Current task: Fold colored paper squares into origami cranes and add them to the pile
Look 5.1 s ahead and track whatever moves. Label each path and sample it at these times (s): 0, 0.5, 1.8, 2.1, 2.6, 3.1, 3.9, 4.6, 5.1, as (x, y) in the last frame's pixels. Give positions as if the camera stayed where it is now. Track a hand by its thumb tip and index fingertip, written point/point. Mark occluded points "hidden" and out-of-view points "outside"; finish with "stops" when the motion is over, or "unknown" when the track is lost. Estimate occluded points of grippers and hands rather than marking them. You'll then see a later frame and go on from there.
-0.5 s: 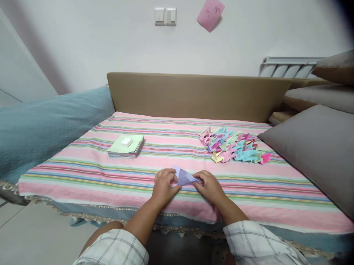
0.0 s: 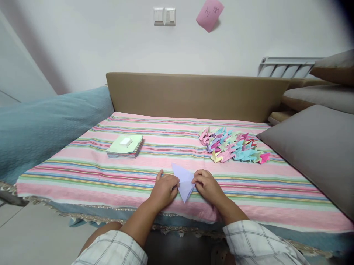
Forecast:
lavender origami paper: (185, 182) (186, 184) (181, 186) (176, 185) (175, 184) (180, 182) (179, 173) stops
left hand: (174, 188)/(179, 189) (173, 190)/(181, 190) (173, 184)/(181, 181) (156, 180)/(164, 178) (154, 183)/(160, 180) (161, 185)/(164, 179) (164, 179)/(158, 184) (188, 206)/(187, 183) (188, 206)/(188, 183)
right hand: (198, 183)/(192, 184) (201, 179)/(194, 176) (188, 188)/(183, 180) (191, 188)/(187, 179) (191, 193)/(187, 184) (201, 184)/(194, 184) (196, 176)/(200, 181) (196, 177)/(201, 181) (194, 185)/(185, 182)

